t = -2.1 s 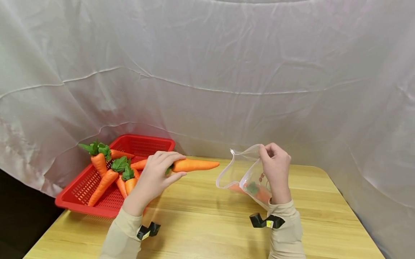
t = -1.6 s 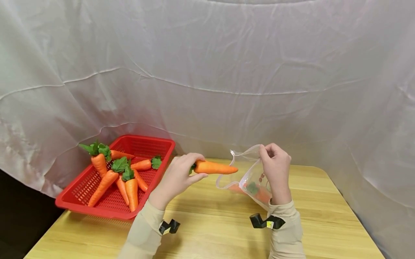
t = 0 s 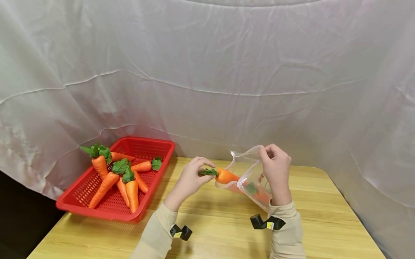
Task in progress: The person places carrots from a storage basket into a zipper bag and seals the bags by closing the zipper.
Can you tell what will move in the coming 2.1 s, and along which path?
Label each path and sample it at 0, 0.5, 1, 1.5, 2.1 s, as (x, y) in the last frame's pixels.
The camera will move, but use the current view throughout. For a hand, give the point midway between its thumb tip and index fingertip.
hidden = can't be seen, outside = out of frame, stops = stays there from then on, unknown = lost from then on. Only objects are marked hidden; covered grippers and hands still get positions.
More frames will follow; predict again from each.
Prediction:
orange toy carrot with green leaves: (230, 178) (236, 178) (253, 183) stops

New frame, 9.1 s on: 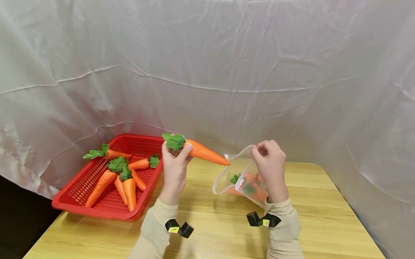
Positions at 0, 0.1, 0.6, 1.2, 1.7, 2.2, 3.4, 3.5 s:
orange toy carrot with green leaves: (202, 152) (208, 154) (232, 166) (245, 175) (255, 178) stops
left hand: (185, 140) (190, 142) (221, 159) (232, 168) (232, 168) (221, 162) (165, 157) unknown

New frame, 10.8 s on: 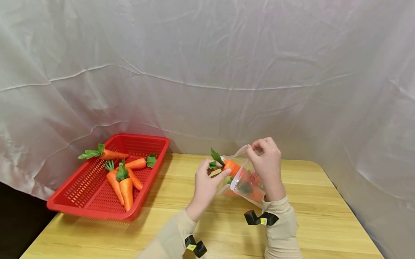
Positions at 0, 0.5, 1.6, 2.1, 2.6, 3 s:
orange toy carrot with green leaves: (237, 170) (243, 176) (251, 182) hidden hidden hidden
left hand: (227, 168) (231, 172) (231, 168) (220, 162) (195, 157) unknown

